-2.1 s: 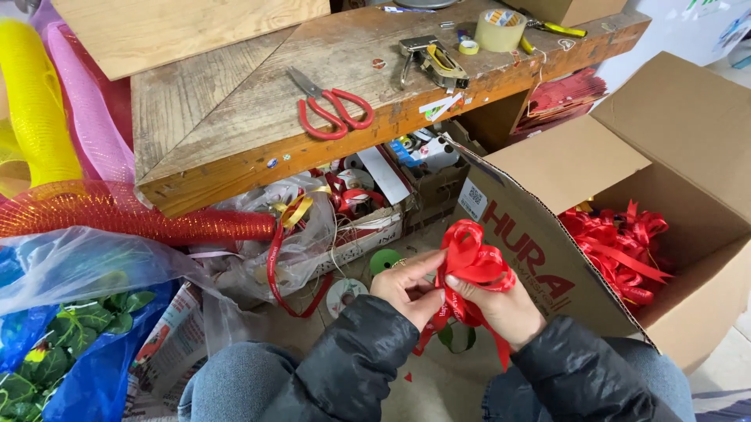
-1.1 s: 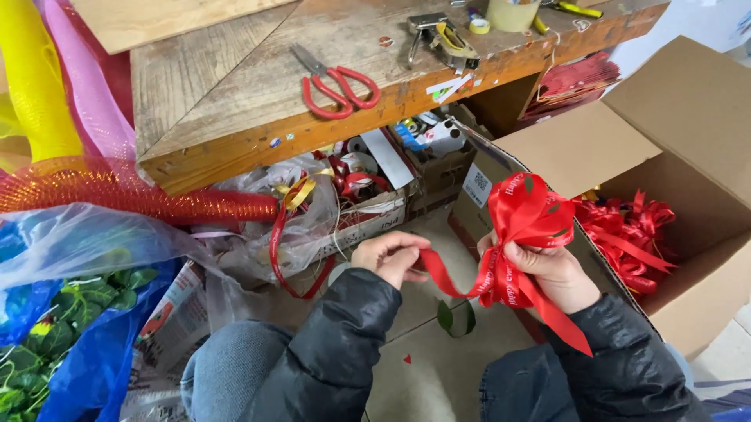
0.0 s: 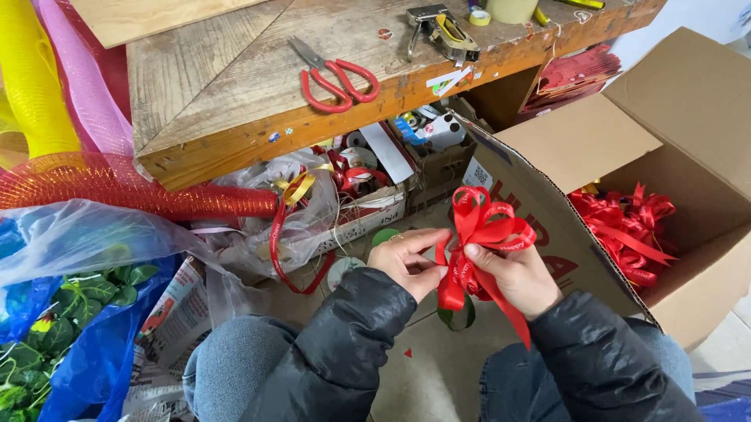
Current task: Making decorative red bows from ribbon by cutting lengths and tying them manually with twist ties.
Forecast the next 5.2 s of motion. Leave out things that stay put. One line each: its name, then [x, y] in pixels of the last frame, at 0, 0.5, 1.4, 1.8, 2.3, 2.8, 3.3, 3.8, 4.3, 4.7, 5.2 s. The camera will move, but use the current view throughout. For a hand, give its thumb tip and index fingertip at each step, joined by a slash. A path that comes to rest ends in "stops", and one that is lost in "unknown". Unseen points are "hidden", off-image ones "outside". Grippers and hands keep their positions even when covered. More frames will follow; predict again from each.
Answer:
red ribbon bow: [481, 244] [485, 242] [479, 246] [476, 253] [475, 243] [452, 248] [396, 191] [267, 181] [254, 197] [264, 219] [275, 216]
left hand: [438, 268]/[442, 233] [437, 268]/[439, 228] [443, 272]/[446, 232] [443, 271]/[447, 234] [448, 252]/[442, 242] [453, 258]/[439, 249] [387, 202]/[386, 191] [269, 190]/[261, 187] [252, 209]/[249, 196] [264, 228]/[264, 210] [273, 230]/[269, 214]
right hand: [457, 249]/[459, 244] [461, 245]/[465, 241] [447, 242]/[457, 241] [436, 251]/[446, 247] [445, 247]/[452, 240] [447, 244]/[436, 229] [463, 185]/[451, 132] [422, 261]/[420, 260] [359, 273]/[361, 277] [409, 266]/[413, 268] [406, 262]/[401, 261]

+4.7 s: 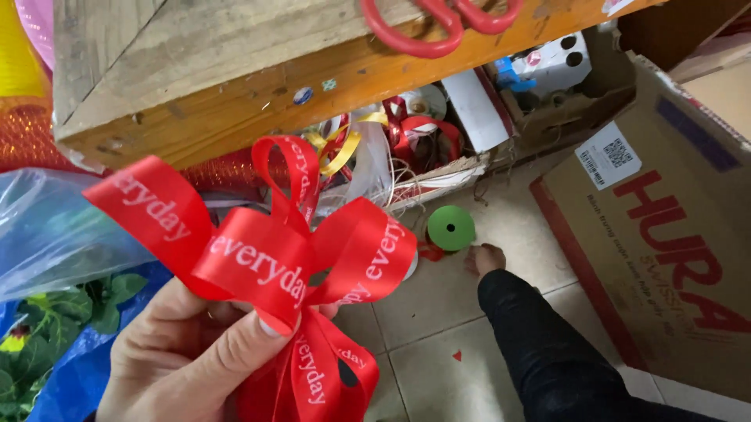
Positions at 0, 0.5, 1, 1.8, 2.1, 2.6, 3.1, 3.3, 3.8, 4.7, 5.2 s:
red ribbon bow: [282, 287] [302, 275] [309, 261] [344, 210] [266, 197] [224, 199] [246, 169] [247, 179] [224, 192] [446, 268] [564, 278]
red-handled scissors: [434, 20] [434, 20] [434, 20] [434, 20] [434, 20] outside outside [462, 402] [501, 105] outside outside
gold twist tie: hidden hidden [464, 254] [493, 292] hidden hidden hidden hidden hidden [529, 288] [580, 294]
left hand: [280, 317]/[283, 260] [298, 309]/[291, 268] [301, 287]/[283, 268] [369, 222]/[355, 202] [278, 201]/[280, 178] [232, 179]/[236, 164] [237, 172]/[236, 155] [243, 180]/[236, 169] [219, 194]/[226, 174] [445, 268]/[417, 245] [569, 299]/[539, 271]
right hand: [470, 251]/[474, 252] [469, 249]/[462, 247] [480, 242]/[482, 241] [558, 262]/[562, 246] [561, 124]/[581, 91] [435, 28]/outside outside outside/[439, 412] [487, 142]/[509, 149] [577, 303]/[590, 295] [605, 304]/[623, 311]

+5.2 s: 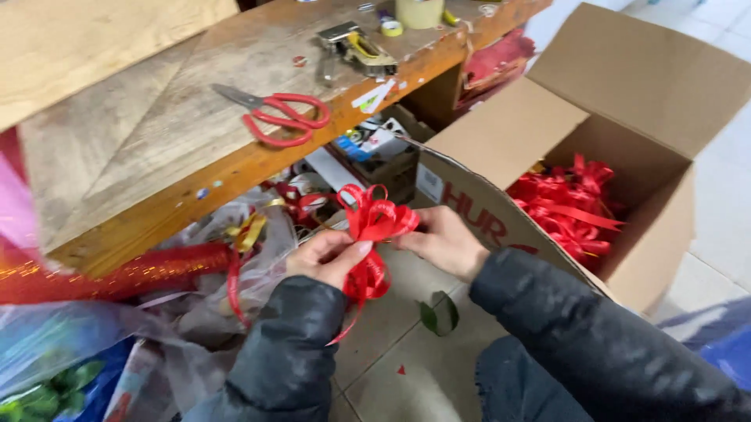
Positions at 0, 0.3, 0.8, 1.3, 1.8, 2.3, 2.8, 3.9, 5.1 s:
red ribbon bow: [371, 238] [364, 233] [360, 239] [366, 243] [382, 243] [377, 235] [373, 231] [393, 256] [383, 243]
gold twist tie: [379, 242] [386, 232] [379, 240] [354, 266] [406, 242] [390, 228] [386, 228] [396, 221] [385, 243]
left hand: [378, 248]/[363, 241] [372, 240]/[357, 230] [360, 241]/[346, 231] [377, 243]/[362, 240] [381, 246]/[362, 232] [372, 235]/[361, 226] [363, 227]/[359, 225] [387, 237]/[379, 234] [385, 250]/[376, 244]
right hand: [390, 242]/[402, 243] [406, 230]/[405, 235] [403, 237]/[400, 243] [382, 262]/[374, 252] [386, 251]/[376, 244] [408, 217]/[400, 212] [399, 236]/[393, 218] [398, 252]/[398, 252] [393, 255]/[391, 236]

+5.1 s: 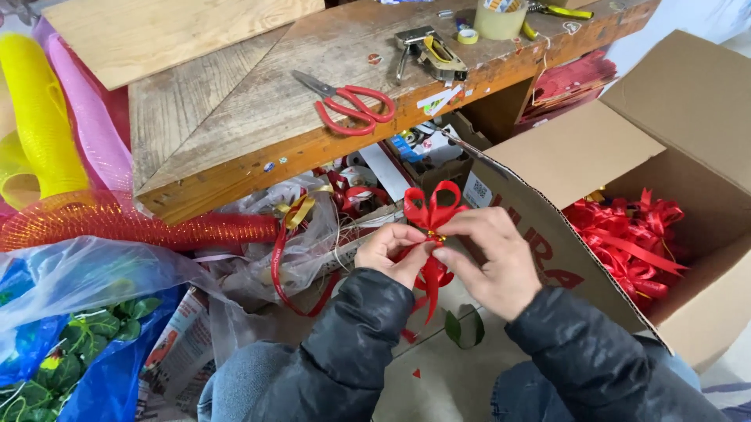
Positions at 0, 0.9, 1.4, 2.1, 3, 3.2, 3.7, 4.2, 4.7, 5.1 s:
red ribbon bow: [432, 238] [435, 242] [442, 242] [431, 249] [432, 252] [428, 251] [428, 248] [457, 252] [427, 250] [440, 251]
gold twist tie: [435, 237] [443, 248] [473, 232] hidden [450, 246] [449, 241] [456, 245] [464, 250] [472, 255] [469, 287]
left hand: [431, 245]/[423, 238] [431, 252]/[430, 252] [436, 250]/[437, 257] [433, 260]/[428, 254] [425, 249]/[423, 245] [414, 245]/[418, 236] [424, 247]/[415, 232] [475, 290]/[428, 209] [440, 251]/[410, 223] [464, 262]/[439, 234]
right hand: [440, 250]/[443, 231] [448, 245]/[442, 241] [479, 232]/[467, 238] [442, 249]/[440, 245] [577, 226]/[571, 235] [564, 237]/[558, 244] [437, 296]/[434, 241] [492, 216]/[480, 242] [447, 273]/[459, 229] [468, 254]/[467, 246]

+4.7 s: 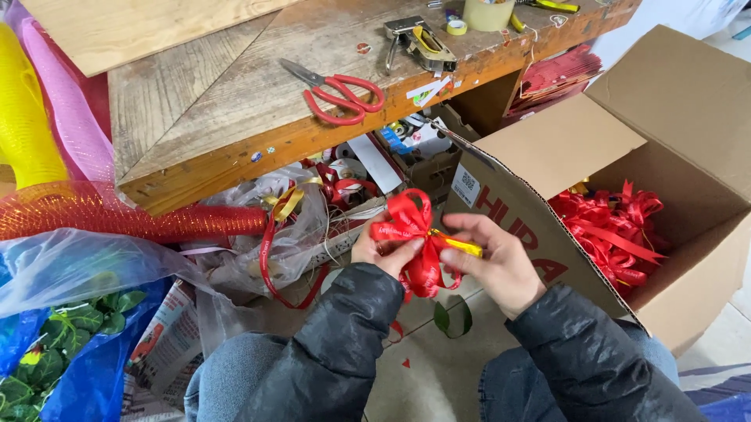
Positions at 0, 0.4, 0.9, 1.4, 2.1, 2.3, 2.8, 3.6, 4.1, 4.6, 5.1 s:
red ribbon bow: [414, 240] [427, 241] [427, 241] [455, 240] [451, 253] [457, 236] [448, 249] [450, 227] [443, 238] [441, 227] [436, 233]
gold twist tie: [459, 244] [456, 276] [456, 280] [453, 267] [448, 249] [419, 213] [426, 201] [495, 232] [485, 246] [484, 237] [479, 247]
left hand: [427, 241]/[398, 214] [451, 251]/[427, 224] [431, 250]/[420, 233] [434, 255]/[442, 247] [417, 238]/[399, 213] [435, 244]/[416, 229] [418, 231]/[405, 219] [443, 266]/[457, 253] [448, 249]/[425, 235] [449, 243]/[431, 229] [428, 240]/[407, 223]
right hand: [435, 262]/[446, 219] [455, 244]/[454, 235] [439, 260]/[443, 245] [455, 233]/[458, 215] [465, 234]/[468, 220] [485, 214]/[486, 221] [446, 241]/[453, 231] [461, 223]/[456, 217] [445, 239]/[456, 227] [451, 235]/[462, 221] [442, 242]/[455, 226]

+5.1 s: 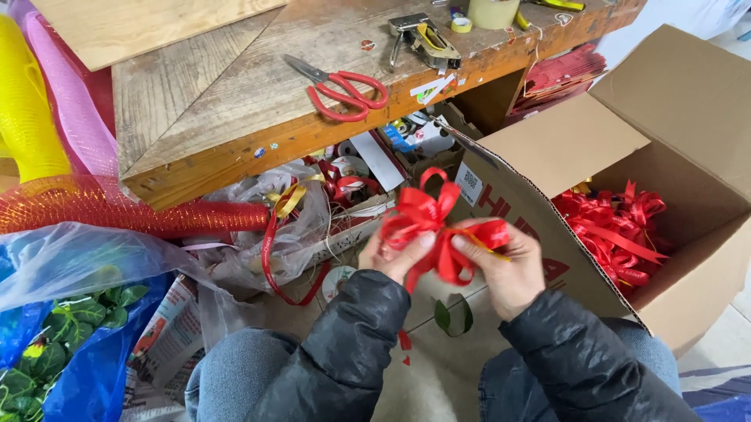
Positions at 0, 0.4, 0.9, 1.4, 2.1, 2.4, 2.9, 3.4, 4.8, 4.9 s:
red ribbon bow: [440, 230] [417, 228] [430, 237] [445, 243] [443, 245] [449, 244] stops
gold twist tie: [483, 245] [422, 281] [420, 273] [422, 268] [411, 262] [407, 259] [399, 255] [403, 252] stops
left hand: [432, 237]/[410, 220] [429, 236]/[420, 225] [430, 250]/[416, 232] [445, 262]/[430, 246] [444, 244]/[428, 241] [451, 264]/[429, 242] [433, 249]/[423, 234] [429, 260]/[423, 247] [446, 263]/[427, 233] [445, 262]/[426, 231]
right hand: [447, 239]/[460, 223] [434, 274]/[421, 277] [444, 251]/[446, 236] [434, 251]/[446, 245] [448, 230]/[452, 236] [451, 231]/[456, 240] [445, 240]/[448, 246] [438, 254]/[444, 245] [441, 251]/[451, 254] [439, 252]/[448, 251]

